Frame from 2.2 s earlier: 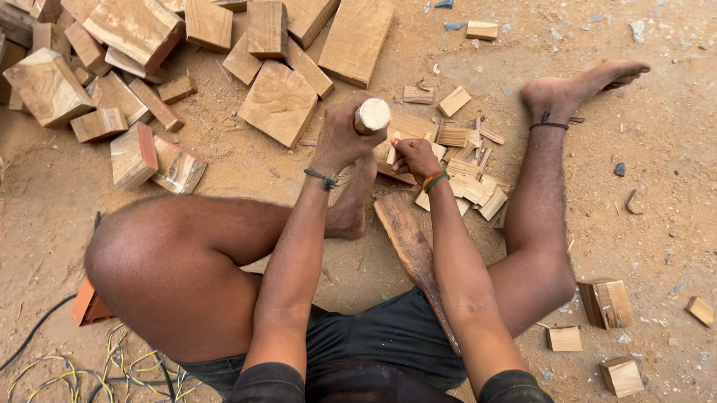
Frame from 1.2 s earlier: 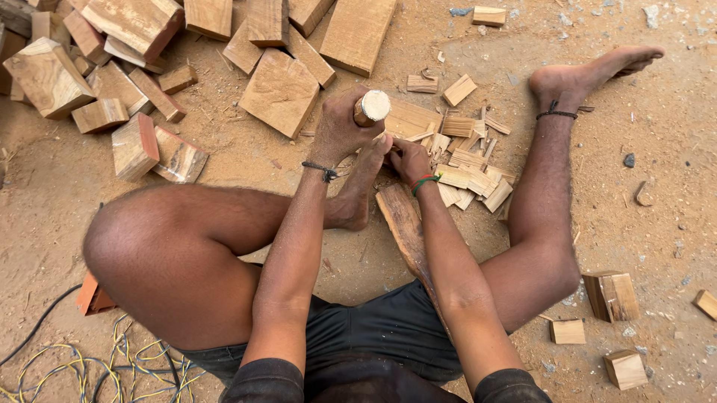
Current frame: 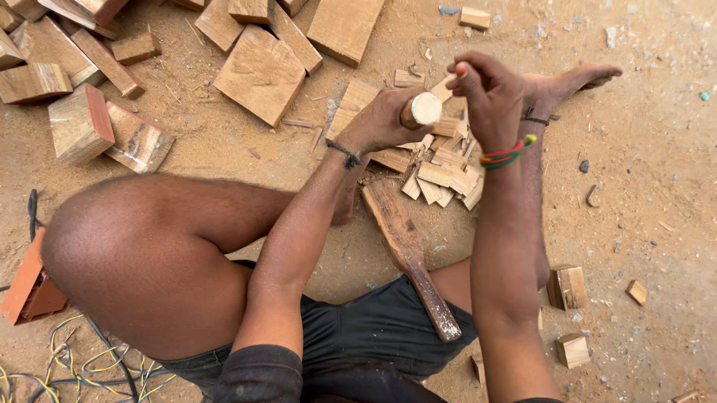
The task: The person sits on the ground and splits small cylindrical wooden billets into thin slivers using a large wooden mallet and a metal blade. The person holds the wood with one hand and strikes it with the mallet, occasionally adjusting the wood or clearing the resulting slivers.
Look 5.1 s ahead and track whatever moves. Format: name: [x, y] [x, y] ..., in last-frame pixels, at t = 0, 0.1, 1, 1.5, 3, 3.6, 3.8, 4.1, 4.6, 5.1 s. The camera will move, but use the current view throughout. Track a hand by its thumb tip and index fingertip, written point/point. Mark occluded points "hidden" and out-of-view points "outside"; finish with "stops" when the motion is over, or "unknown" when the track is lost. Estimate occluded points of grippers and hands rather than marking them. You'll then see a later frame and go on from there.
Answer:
wide metal chisel with wooden handle: [412, 114] [414, 118] [418, 116] [407, 125] [412, 127] [481, 147] [454, 78] [321, 13] [272, 78] [272, 92]
bunch of thin wood slivers: hidden hidden hidden hidden hidden hidden [416, 152] [416, 152] [401, 108] [397, 114]
left hand: [436, 135]/[434, 110] [435, 132]/[434, 105] [434, 137]/[432, 113] [425, 140]/[424, 110] [438, 139]/[431, 118] [506, 164]/[509, 140] [491, 111]/[513, 86] [369, 59]/[378, 32] [321, 107]/[322, 88] [301, 128]/[310, 122]
right hand: [463, 67]/[460, 60] [480, 39]/[471, 23] [420, 30]/[416, 53] [435, 53]/[417, 75] [494, 182]/[469, 171] [452, 200]/[446, 194] [444, 198]/[453, 185] [436, 175]/[447, 162] [406, 102]/[416, 95] [404, 122]/[406, 96]

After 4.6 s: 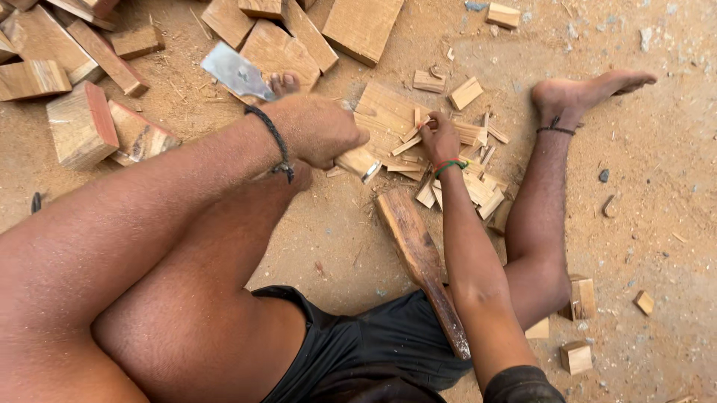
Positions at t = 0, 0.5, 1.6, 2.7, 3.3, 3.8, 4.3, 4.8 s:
wide metal chisel with wooden handle: [291, 114] [288, 124] [265, 117] [261, 103] [268, 99] [253, 85] [241, 88] [247, 94]
bunch of thin wood slivers: [417, 134] [414, 144] [409, 145] [411, 155] [415, 170] [483, 215] [558, 343] [549, 377]
left hand: [342, 147]/[344, 127] [317, 163]/[327, 156] [298, 150]/[313, 139] [297, 142]/[314, 127] [301, 141]/[313, 124] [296, 130]/[303, 106] [289, 136]/[300, 107] [293, 141]/[300, 112]
right hand: [422, 127]/[432, 120] [419, 150]/[423, 124] [415, 146]/[423, 142] [411, 151]/[416, 142] [408, 175]/[412, 173] [477, 207]/[473, 204] [550, 332]/[550, 331] [536, 366]/[550, 368]

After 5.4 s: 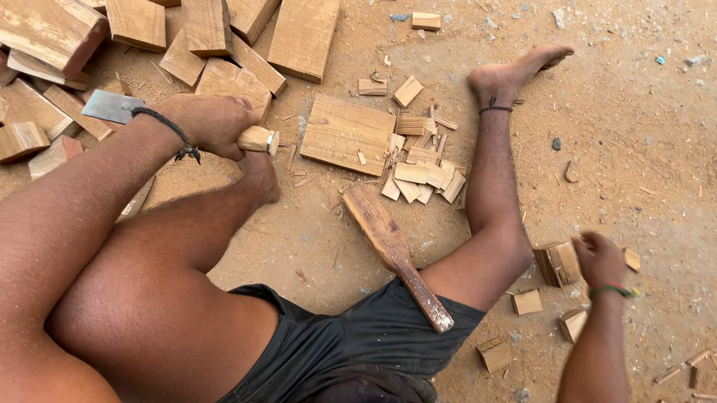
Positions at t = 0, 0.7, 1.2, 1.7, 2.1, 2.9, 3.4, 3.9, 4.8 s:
wide metal chisel with wooden handle: [183, 123] [212, 144] [188, 138] [178, 138] [203, 114] [237, 111] [220, 138] [215, 124] [290, 29]
small flat wooden billet: [412, 125] [411, 117] [379, 89] [368, 127] [389, 159] [427, 171] [359, 128] [350, 120] [350, 120]
left hand: [246, 163]/[249, 138] [262, 160]/[268, 141] [233, 171]/[246, 155] [226, 171]/[232, 152] [253, 151]/[258, 132] [284, 147]/[288, 124] [260, 172]/[269, 154] [255, 160]/[262, 142] [319, 63]/[317, 25]
right hand: [573, 238]/[582, 233] [412, 127]/[419, 113] [383, 100]/[389, 94] [368, 138]/[373, 138] [388, 175]/[388, 168] [419, 171]/[426, 159] [356, 140]/[355, 131] [350, 131]/[347, 122] [401, 256]/[417, 225]

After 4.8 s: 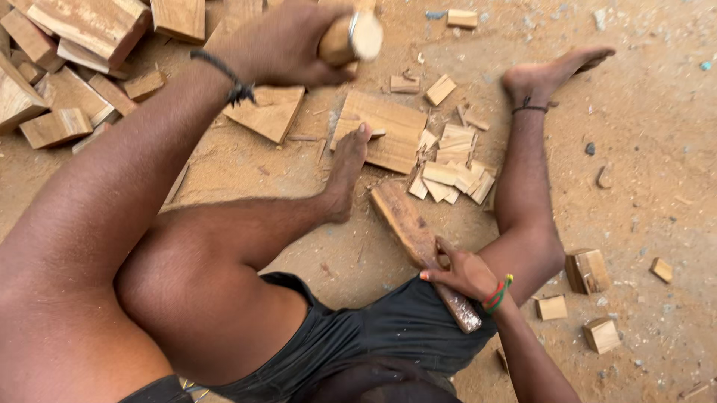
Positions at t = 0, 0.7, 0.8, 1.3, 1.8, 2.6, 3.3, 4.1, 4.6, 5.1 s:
wide metal chisel with wooden handle: [319, 47] [439, 98] [426, 102] [409, 106] [430, 141] [416, 114] [411, 123] [413, 122] [409, 118] [396, 118]
large wooden mallet: [423, 250] [504, 243] [572, 258] [595, 273] [622, 258] [625, 223] [494, 106] [528, 109] [471, 111] [437, 102]
left hand: [345, 79]/[344, 43] [465, 117]/[463, 82] [448, 108]/[444, 83] [430, 116]/[424, 90] [450, 156]/[456, 132] [435, 128]/[431, 99] [429, 137]/[424, 111] [433, 140]/[428, 114] [430, 135]/[425, 111] [416, 133]/[412, 121]
right hand: [421, 266]/[437, 235] [495, 283]/[491, 261] [541, 305]/[535, 269] [539, 280]/[541, 278] [547, 259]/[585, 253] [564, 208]/[623, 206] [490, 160]/[560, 105] [507, 156]/[591, 108] [483, 168]/[538, 101] [463, 165]/[500, 97]

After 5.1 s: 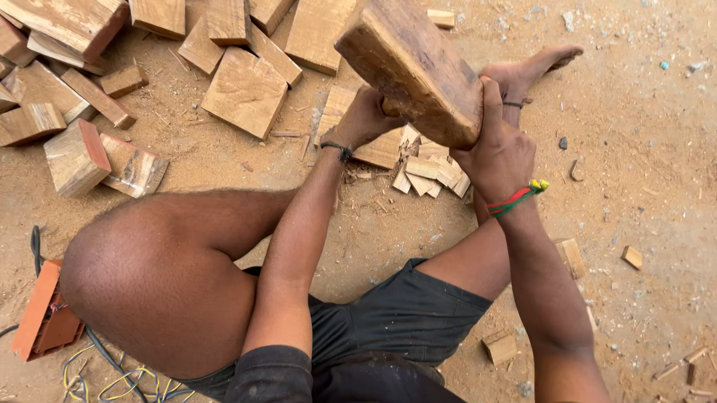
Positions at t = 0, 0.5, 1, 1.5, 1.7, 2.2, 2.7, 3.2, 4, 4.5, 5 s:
wide metal chisel with wooden handle: [388, 107] [393, 116] [392, 117] [382, 108] [387, 99] [406, 124] [358, 96] [379, 116] [377, 133] [384, 106] [392, 107]
large wooden mallet: [428, 87] [428, 85] [427, 91] [464, 134] [510, 167] [539, 159] [535, 122] [534, 117] [431, 121] [513, 119] [497, 125]
left hand: [407, 122]/[403, 111] [403, 134]/[392, 132] [413, 130]/[405, 122] [406, 117]/[399, 94] [411, 108]/[404, 89] [425, 141]/[427, 118] [391, 101]/[383, 83] [402, 127]/[396, 105] [394, 144]/[386, 121] [410, 117]/[401, 89] [411, 119]/[406, 95]
right hand: [454, 150]/[489, 82] [454, 139]/[508, 76] [446, 149]/[489, 88] [457, 188]/[500, 142] [483, 200]/[517, 175] [498, 198]/[535, 176] [477, 170]/[516, 149] [483, 163]/[551, 132] [452, 176]/[501, 115] [484, 174]/[545, 136] [472, 172]/[534, 130]

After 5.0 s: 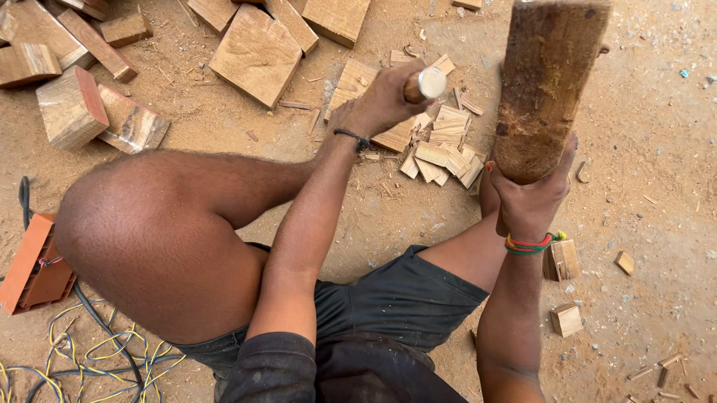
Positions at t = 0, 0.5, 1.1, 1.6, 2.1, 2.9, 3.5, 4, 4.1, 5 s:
wide metal chisel with wooden handle: [416, 90] [404, 91] [396, 92] [388, 90] [370, 50] [394, 74] [391, 78] stops
large wooden mallet: [538, 118] [595, 102] [453, 95] [480, 133] [473, 129] [456, 112] stops
left hand: [434, 104]/[432, 78] [427, 105]/[421, 79] [411, 111]/[400, 102] [412, 98]/[407, 73] [405, 41]/[386, 32] [417, 76]/[405, 51] [407, 81]/[402, 54] [405, 85]/[399, 57] [406, 86]/[400, 56] [404, 92]/[399, 63]
right hand: [492, 166]/[565, 129] [529, 153]/[625, 117] [462, 156]/[516, 96] [453, 170]/[495, 143] [466, 159]/[494, 142] [376, 122]/[379, 122] [375, 121]/[378, 123] [375, 117]/[378, 117] stops

